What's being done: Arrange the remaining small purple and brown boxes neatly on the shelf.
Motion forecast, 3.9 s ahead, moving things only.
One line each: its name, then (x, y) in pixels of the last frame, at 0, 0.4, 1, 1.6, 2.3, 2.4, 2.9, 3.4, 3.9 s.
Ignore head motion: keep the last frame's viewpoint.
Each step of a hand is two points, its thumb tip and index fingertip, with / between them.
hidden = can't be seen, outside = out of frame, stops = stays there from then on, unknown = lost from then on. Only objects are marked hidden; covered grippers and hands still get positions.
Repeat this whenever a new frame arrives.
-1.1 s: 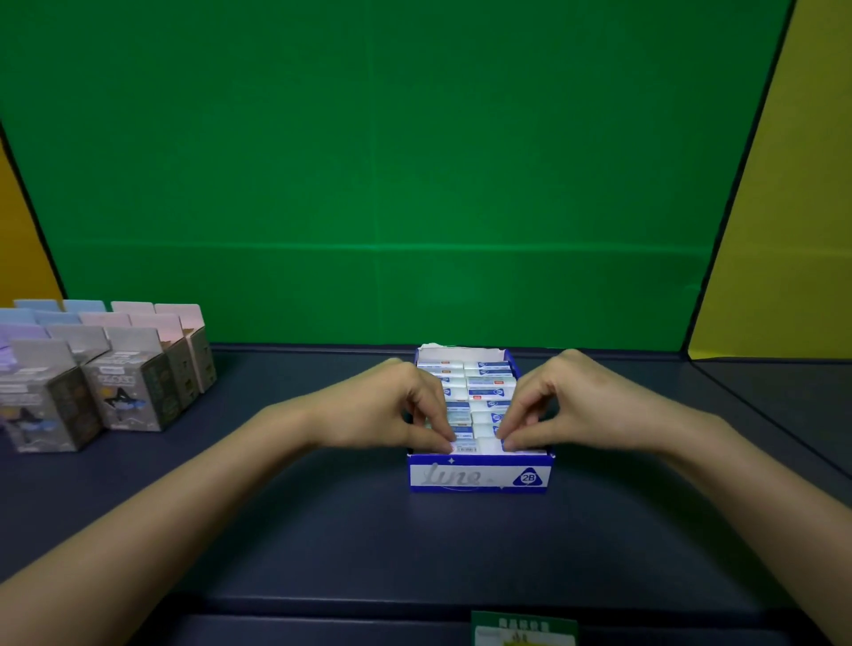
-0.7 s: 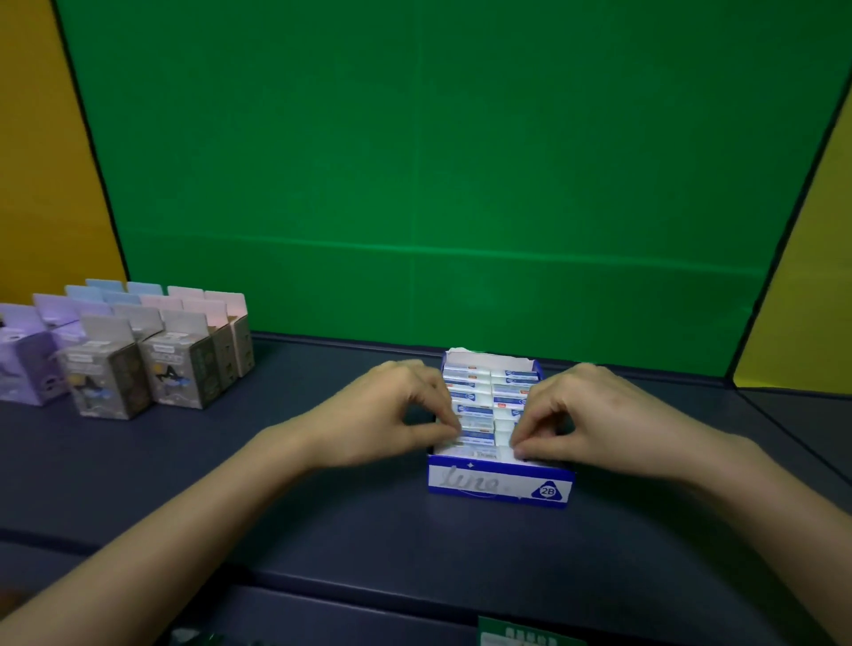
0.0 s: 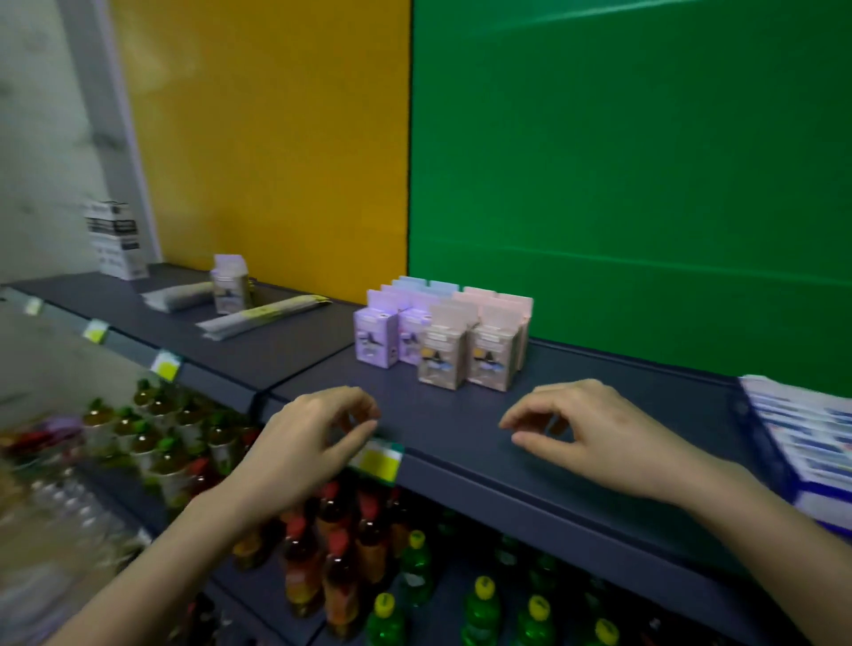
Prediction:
small purple box: (228, 272) (228, 272) (228, 272) (223, 277) (235, 259) (251, 269) (367, 313) (388, 327) (395, 330)
small brown box: (232, 292) (232, 292) (232, 292) (232, 274) (274, 263) (296, 266) (441, 324) (473, 353) (476, 355)
left hand: (381, 420)/(377, 420) (171, 384)/(186, 389) (175, 294)/(176, 276) (225, 289)/(232, 260) (238, 264)/(249, 243) (253, 273)/(264, 250) (369, 316)/(378, 289) (393, 326)/(407, 289) (398, 330)/(410, 292)
right hand: (508, 435)/(496, 428) (284, 381)/(278, 380) (216, 291)/(241, 252) (221, 275)/(239, 256) (250, 257)/(285, 241) (272, 263)/(306, 242) (421, 315)/(458, 297) (469, 352)/(479, 320) (477, 353)/(485, 316)

